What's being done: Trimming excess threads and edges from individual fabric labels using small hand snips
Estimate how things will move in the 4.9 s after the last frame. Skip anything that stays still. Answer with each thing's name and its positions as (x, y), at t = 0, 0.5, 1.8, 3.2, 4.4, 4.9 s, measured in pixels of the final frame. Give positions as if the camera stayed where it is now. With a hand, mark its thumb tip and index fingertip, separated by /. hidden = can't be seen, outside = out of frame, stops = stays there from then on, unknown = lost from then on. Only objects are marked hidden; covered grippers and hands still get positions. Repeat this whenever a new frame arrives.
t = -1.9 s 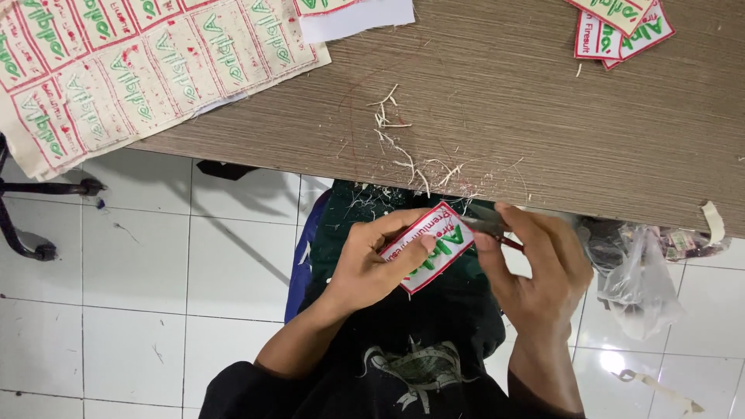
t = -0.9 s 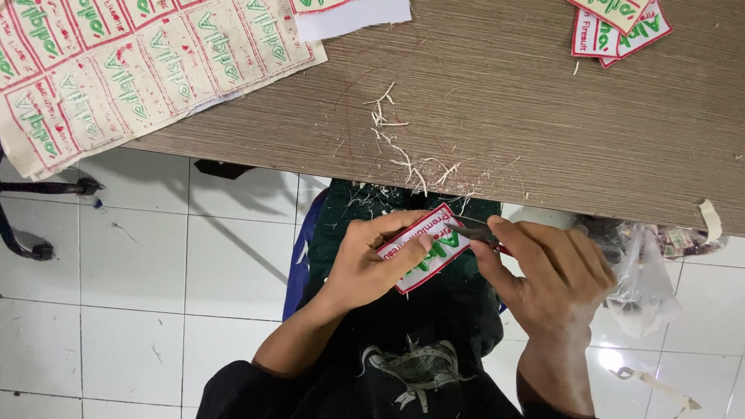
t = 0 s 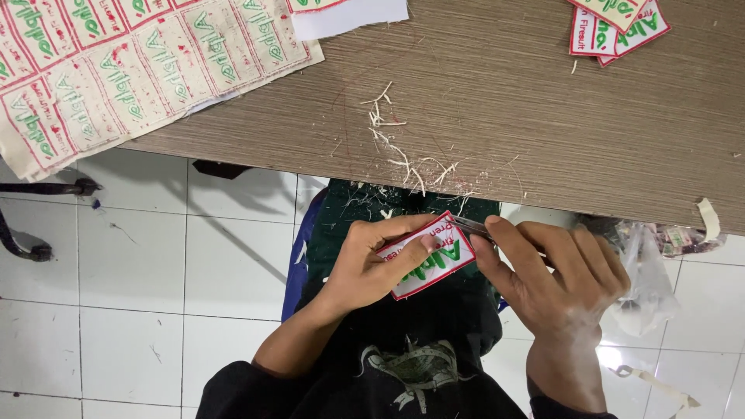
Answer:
red-bordered embroidered fabric label: (423, 255) (422, 265) (393, 226) (387, 230) (388, 221) (387, 219)
left hand: (435, 241)/(447, 225) (435, 250)/(444, 242) (437, 232)/(427, 225) (422, 248)/(410, 235) (423, 233)/(416, 219) (423, 234)/(418, 219)

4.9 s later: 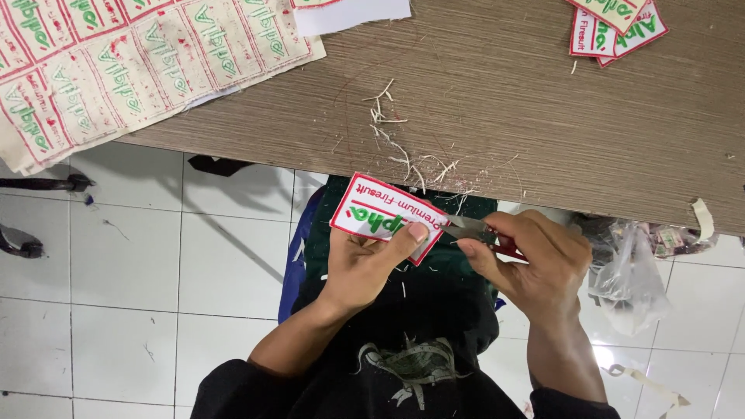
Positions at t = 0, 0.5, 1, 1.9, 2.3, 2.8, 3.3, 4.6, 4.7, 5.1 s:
red-bordered embroidered fabric label: (389, 218) (391, 221) (387, 221) (410, 240) (427, 239) (437, 237) (435, 244) (428, 262) stops
red-handled thread snips: (485, 234) (478, 237) (481, 238) (476, 242) (491, 225) (476, 231) (475, 232) (506, 227) (500, 249) (488, 231)
left hand: (425, 232)/(419, 218) (424, 234)/(420, 217) (419, 232)/(412, 217) (337, 162)/(345, 132) (422, 232)/(433, 212) (424, 215)/(428, 203) (419, 218)/(426, 210) (417, 232)/(425, 221) (422, 234)/(431, 223) (418, 232)/(427, 218)
right hand: (463, 234)/(484, 226) (464, 234)/(480, 236) (458, 237)/(480, 232) (452, 244)/(455, 251) (466, 217)/(470, 218) (458, 226)/(484, 224) (455, 229)/(479, 227) (494, 234)/(485, 230) (446, 250)/(481, 228) (494, 243)/(488, 225)

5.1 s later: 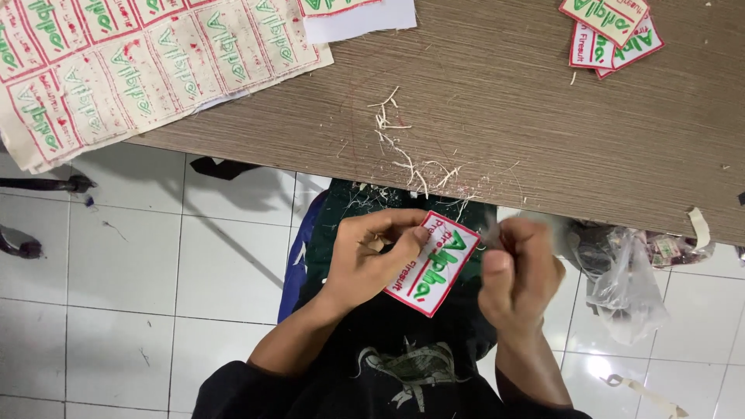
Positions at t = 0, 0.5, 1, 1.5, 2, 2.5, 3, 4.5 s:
red-bordered embroidered fabric label: (432, 263) (433, 262) (441, 245) (433, 220) (426, 226) (420, 225) stops
red-handled thread snips: (491, 235) (481, 238) (498, 236) (502, 223) (495, 226) (496, 218) (504, 223) (499, 234)
left hand: (423, 235)/(432, 221) (427, 230)/(437, 223) (440, 220)/(446, 210) (454, 228)/(454, 210) (436, 227)/(436, 194) (430, 227)/(428, 192) (435, 228)/(434, 194) (430, 227)/(425, 186)
right hand: (497, 247)/(491, 229) (469, 251)/(487, 243) (473, 229)/(468, 244) (501, 224)/(498, 208) (477, 221)/(502, 214) (486, 217)/(503, 204) (495, 223)/(513, 211) (480, 229)/(501, 220)

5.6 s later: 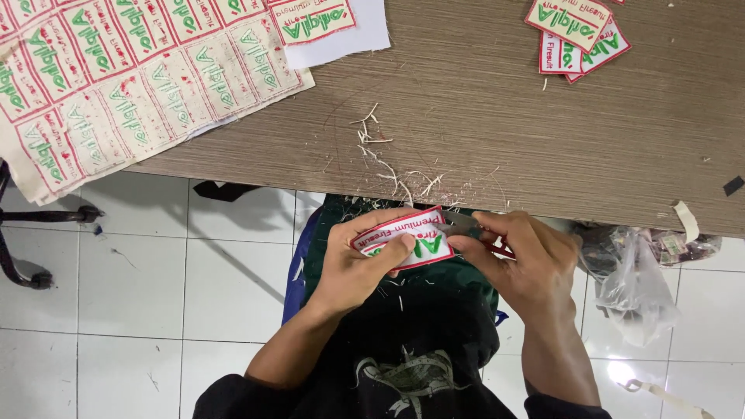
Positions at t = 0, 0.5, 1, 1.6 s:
red-handled thread snips: (477, 232) (481, 242) (479, 249) (476, 250)
right hand: (458, 229)/(477, 218) (468, 245)/(483, 228) (466, 247)/(484, 235) (466, 250)/(483, 240)

